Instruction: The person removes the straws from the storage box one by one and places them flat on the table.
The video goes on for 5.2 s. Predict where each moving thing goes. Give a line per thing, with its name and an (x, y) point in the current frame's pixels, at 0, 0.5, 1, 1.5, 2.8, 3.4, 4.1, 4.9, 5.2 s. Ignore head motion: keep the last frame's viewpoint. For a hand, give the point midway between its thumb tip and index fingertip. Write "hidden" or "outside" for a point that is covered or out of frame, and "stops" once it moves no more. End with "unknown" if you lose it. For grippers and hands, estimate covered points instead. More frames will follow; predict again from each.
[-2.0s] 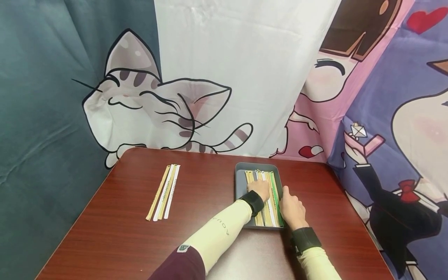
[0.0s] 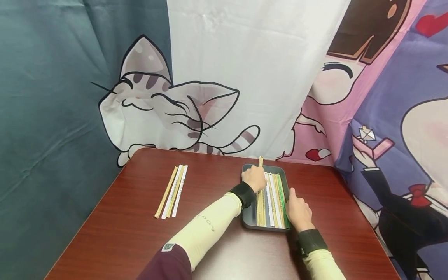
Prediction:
tan paper-wrapped straw: (260, 184) (247, 177) (229, 176) (212, 178) (184, 190) (188, 192) stops
left hand: (257, 179) (243, 170) (225, 168) (207, 170) (182, 183) (182, 180) (192, 172) (230, 161) (248, 165)

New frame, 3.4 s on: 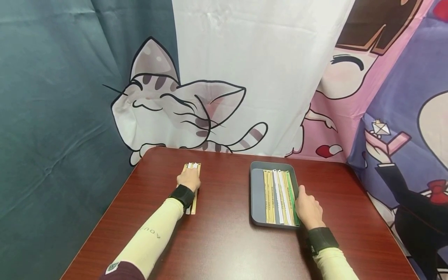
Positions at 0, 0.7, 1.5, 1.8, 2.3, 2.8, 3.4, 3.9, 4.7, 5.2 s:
tan paper-wrapped straw: (272, 198) (272, 198) (272, 198) (272, 198) (272, 198) (272, 198) (272, 198) (274, 197) (272, 195) (272, 185)
left hand: (191, 178) (201, 170) (237, 159) (256, 163) (271, 170) (275, 179) (275, 188) (274, 191) (273, 190) (271, 180)

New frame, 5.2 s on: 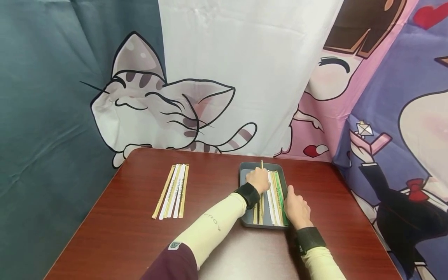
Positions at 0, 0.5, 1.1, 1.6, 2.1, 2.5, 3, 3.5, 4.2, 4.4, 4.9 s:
tan paper-wrapped straw: (262, 187) (247, 177) (229, 172) (218, 175) (206, 183) (196, 189) (189, 192) stops
left hand: (260, 180) (244, 168) (227, 164) (215, 166) (203, 173) (194, 180) (189, 182) (186, 181) (198, 174) (205, 171) (232, 163)

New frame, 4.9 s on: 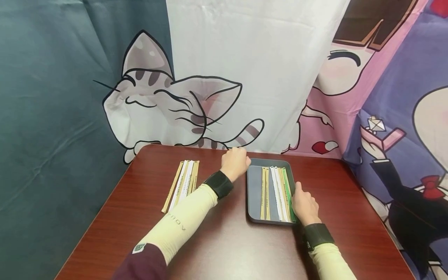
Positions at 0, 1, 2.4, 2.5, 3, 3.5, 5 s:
tan paper-wrapped straw: (263, 193) (263, 193) (263, 194) (263, 194) (262, 194) (263, 191) (220, 171)
left hand: (239, 159) (268, 160) (260, 183) (260, 184) (260, 185) (261, 180) (216, 162)

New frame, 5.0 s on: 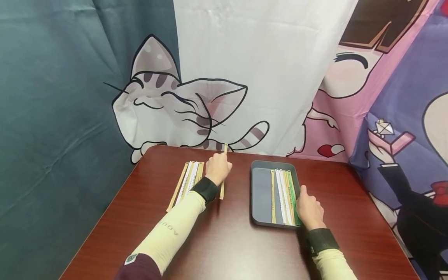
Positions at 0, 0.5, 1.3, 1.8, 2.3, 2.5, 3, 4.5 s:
tan paper-wrapped straw: (224, 172) (211, 178) (203, 185) (201, 187) (198, 188) (199, 188) hidden (198, 188)
left hand: (221, 163) (208, 169) (200, 177) (199, 179) (197, 180) (198, 180) (209, 170) (271, 171)

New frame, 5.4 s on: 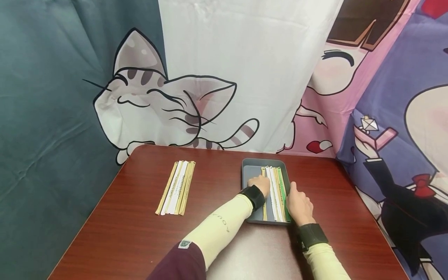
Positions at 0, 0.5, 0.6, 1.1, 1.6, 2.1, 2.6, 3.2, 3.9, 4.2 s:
tan paper-wrapped straw: (264, 194) (263, 194) (263, 194) (264, 187) (250, 178) (228, 176) (205, 181) (194, 187) stops
left hand: (261, 188) (261, 190) (261, 190) (261, 183) (248, 173) (226, 169) (203, 175) (192, 181) stops

